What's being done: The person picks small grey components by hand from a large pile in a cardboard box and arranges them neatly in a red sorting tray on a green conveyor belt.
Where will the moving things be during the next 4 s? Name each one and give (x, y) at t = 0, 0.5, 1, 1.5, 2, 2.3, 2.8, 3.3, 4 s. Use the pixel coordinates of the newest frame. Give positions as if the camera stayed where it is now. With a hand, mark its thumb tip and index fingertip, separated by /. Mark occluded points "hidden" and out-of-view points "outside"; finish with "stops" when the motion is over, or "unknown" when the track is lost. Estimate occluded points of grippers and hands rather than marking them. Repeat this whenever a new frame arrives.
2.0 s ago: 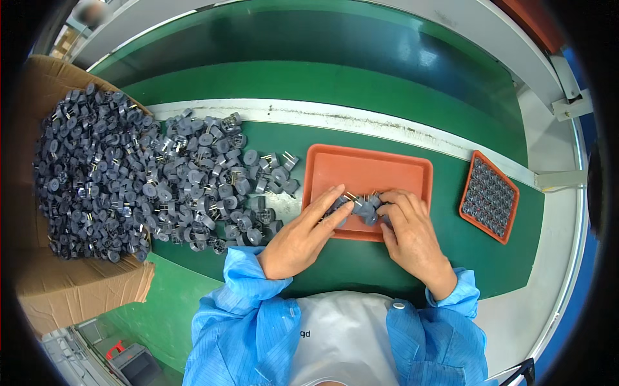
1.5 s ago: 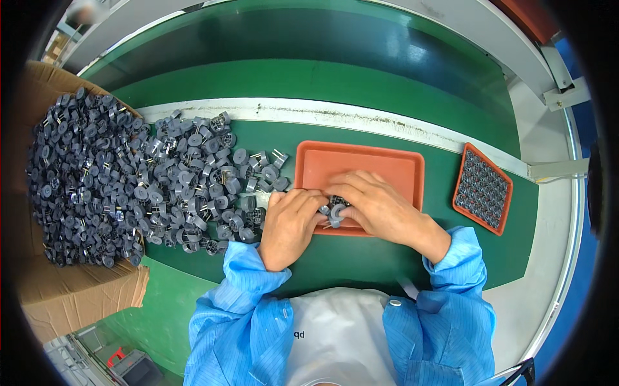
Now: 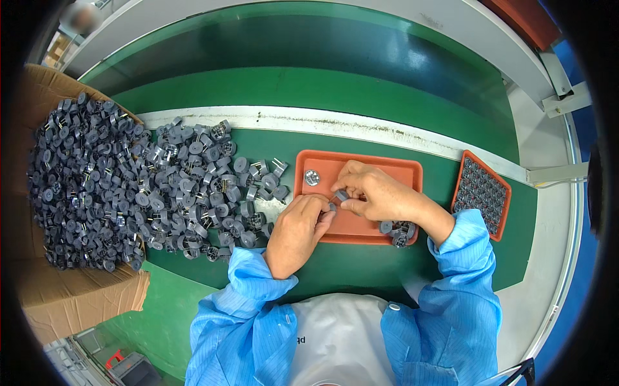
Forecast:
small grey round plug component: (311, 178) (311, 178) (314, 176) (310, 163) stops
small grey round plug component: (341, 195) (339, 174) (337, 179) (328, 165) stops
small grey round plug component: (331, 207) (333, 215) (333, 213) (333, 213) (331, 216) (330, 218) (344, 167) stops
small grey round plug component: hidden hidden hidden hidden hidden hidden hidden (367, 209) (361, 176)
left hand: (332, 218)/(327, 207) (332, 219)/(333, 209) (312, 185)/(314, 177) (311, 175)/(310, 169) (318, 207)/(325, 194) (319, 211)/(326, 198) (358, 220)/(365, 202) (347, 217)/(354, 202) (355, 219)/(359, 208)
right hand: (345, 206)/(336, 191) (341, 173)/(345, 168) (344, 186)/(343, 177) (338, 176)/(338, 170) (332, 222)/(339, 210) (338, 221)/(338, 213) (353, 165)/(354, 153) (369, 204)/(368, 201) (367, 186)/(363, 177)

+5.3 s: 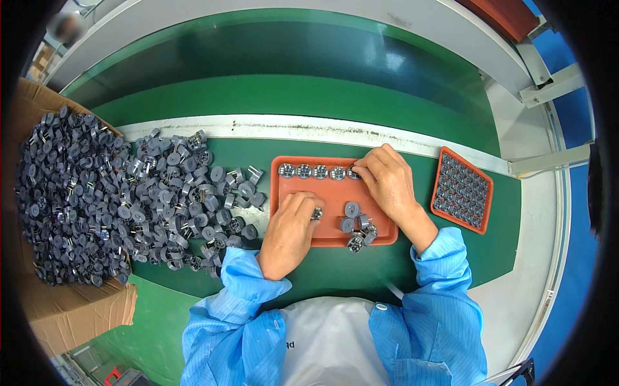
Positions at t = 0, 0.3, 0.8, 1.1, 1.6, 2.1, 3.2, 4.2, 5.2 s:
small grey round plug component: (316, 213) (315, 209) (372, 172) stops
small grey round plug component: hidden hidden (353, 208) (351, 211) (345, 204) (352, 204) (383, 185) (381, 174) (381, 174)
left hand: (317, 226)/(322, 207) (321, 221)/(315, 197) (333, 225)/(343, 209) (330, 236)/(347, 223) (315, 227)/(324, 216) (322, 236)/(347, 218) (324, 234)/(347, 214) (313, 223)/(318, 213) (303, 222)/(314, 207)
right hand: (359, 169)/(363, 167) (334, 201)/(340, 194) (379, 169)/(382, 167) (363, 210)/(358, 201) (354, 209)/(346, 199) (352, 204)/(355, 197) (391, 181)/(393, 178) (353, 222)/(350, 208) (367, 218)/(355, 196)

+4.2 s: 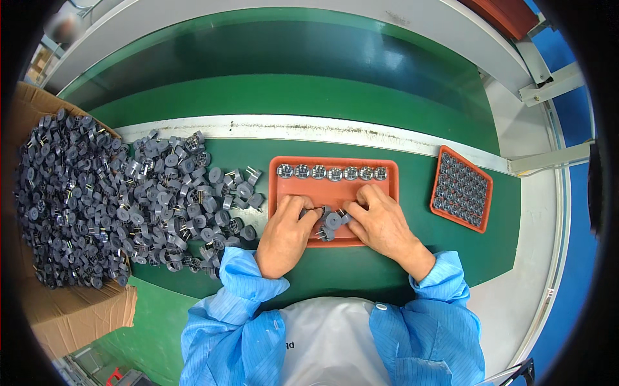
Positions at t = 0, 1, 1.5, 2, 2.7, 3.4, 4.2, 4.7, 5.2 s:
small grey round plug component: hidden hidden (301, 207) (298, 202) (301, 205) (305, 198) (289, 190) (286, 185) (285, 185)
small grey round plug component: hidden hidden (330, 201) (332, 206) (324, 204) (320, 201) (309, 192) (302, 185) (302, 185)
left hand: (312, 223)/(317, 214) (302, 222)/(312, 207) (301, 222)/(307, 211) (297, 220)/(299, 207) (311, 230)/(313, 218) (309, 204)/(302, 189) (289, 207)/(291, 197) (284, 208)/(289, 196) (312, 233)/(312, 218)
right hand: (352, 222)/(349, 208) (366, 218)/(354, 195) (329, 205)/(330, 195) (335, 208)/(332, 200) (325, 205)/(329, 198) (330, 204)/(329, 195) (317, 202)/(313, 194) (315, 207)/(313, 195) (329, 234)/(332, 222)

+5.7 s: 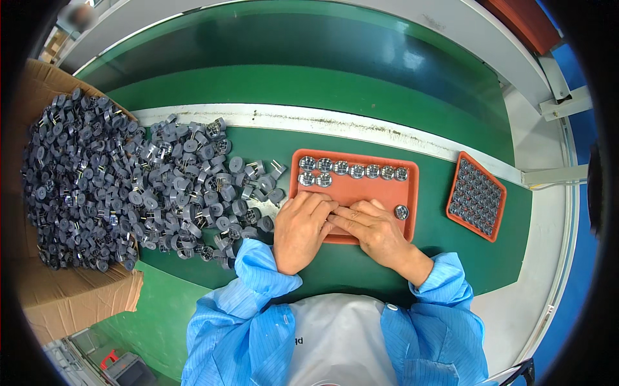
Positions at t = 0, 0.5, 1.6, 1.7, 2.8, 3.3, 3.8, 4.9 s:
small grey round plug component: (343, 219) (340, 211) (339, 182) stops
small grey round plug component: (322, 217) (319, 214) (323, 210) (324, 211) (355, 187) stops
left hand: (332, 225)/(335, 204) (319, 225)/(325, 203) (321, 219)/(326, 199) (321, 219)/(326, 199) (332, 219)/(344, 200) (366, 222)/(369, 204) (365, 227)/(374, 214) (370, 204)/(372, 192)
right hand: (349, 231)/(336, 218) (348, 220)/(344, 211) (334, 223)/(328, 213) (334, 223)/(328, 213) (375, 185)/(378, 181) (396, 223)/(401, 213) (405, 214)/(401, 207) (391, 196)/(390, 189)

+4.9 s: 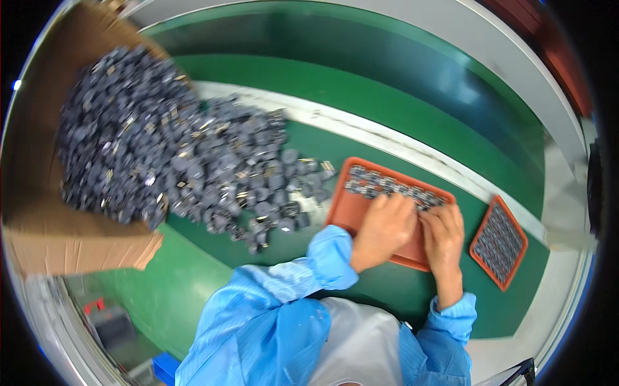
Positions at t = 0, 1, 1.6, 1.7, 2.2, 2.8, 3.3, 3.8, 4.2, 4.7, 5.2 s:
bunch of grey plug components: hidden (257, 248) (248, 251) (251, 246) (287, 233) (371, 239) (373, 246) (338, 261) (359, 286) stops
left hand: (403, 224)/(407, 213) (270, 251)/(251, 233) (261, 248)/(251, 240) (267, 244)/(253, 239) (294, 246)/(280, 223) (351, 252)/(368, 230) (355, 253)/(363, 240) (342, 277)/(344, 260) (368, 253)/(378, 240) (363, 238)/(371, 231) (374, 245)/(387, 235)
right hand: (423, 221)/(425, 214) (273, 252)/(258, 231) (266, 246)/(259, 233) (267, 244)/(263, 233) (296, 241)/(295, 226) (375, 257)/(385, 233) (378, 263)/(385, 236) (370, 287)/(371, 265) (380, 246)/(393, 231) (389, 253)/(406, 244) (399, 259)/(399, 248)

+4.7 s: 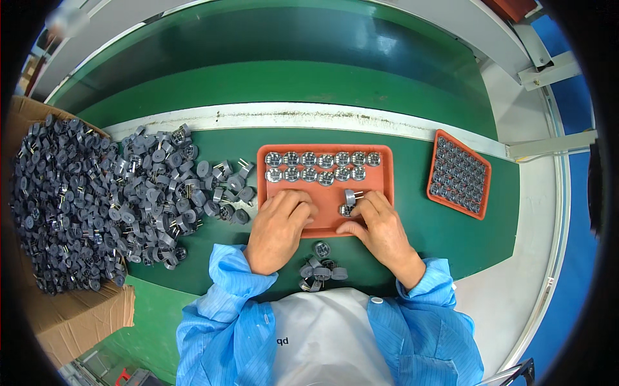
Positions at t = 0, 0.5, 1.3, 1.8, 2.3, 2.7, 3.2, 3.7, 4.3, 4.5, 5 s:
bunch of grey plug components: (321, 270) (321, 270) (321, 270) (321, 270) (321, 270) (321, 270) (321, 270) (321, 270) (321, 270) (328, 277) (310, 259)
small grey round plug component: (346, 209) (345, 216) (374, 173) stops
small grey round plug component: hidden hidden hidden hidden (302, 220) (306, 213) (301, 204) (287, 202) (278, 189) stops
small grey round plug component: hidden hidden (339, 219) (339, 219) (315, 212) (318, 215) (325, 209) (303, 197) (296, 189) stops
small grey round plug component: (321, 249) (321, 249) (321, 249) (321, 249) (321, 249) (321, 249) (321, 249) (321, 249) (321, 249) (323, 252) (327, 209)
left hand: (309, 222)/(313, 213) (323, 225)/(331, 211) (337, 232)/(336, 218) (326, 218)/(330, 199) (297, 228)/(302, 211) (301, 220)/(306, 200) (302, 227)/(303, 211) (285, 214)/(285, 205) (290, 254)/(289, 237) (320, 290)/(326, 267) (308, 264)/(314, 247)
right hand: (343, 226)/(357, 213) (355, 230)/(350, 219) (380, 188)/(375, 175) (363, 210)/(357, 198) (324, 214)/(320, 207) (324, 214)/(321, 208) (335, 221)/(334, 212) (314, 210)/(309, 201) (342, 248)/(328, 235) (339, 264)/(332, 254) (346, 212)/(336, 200)

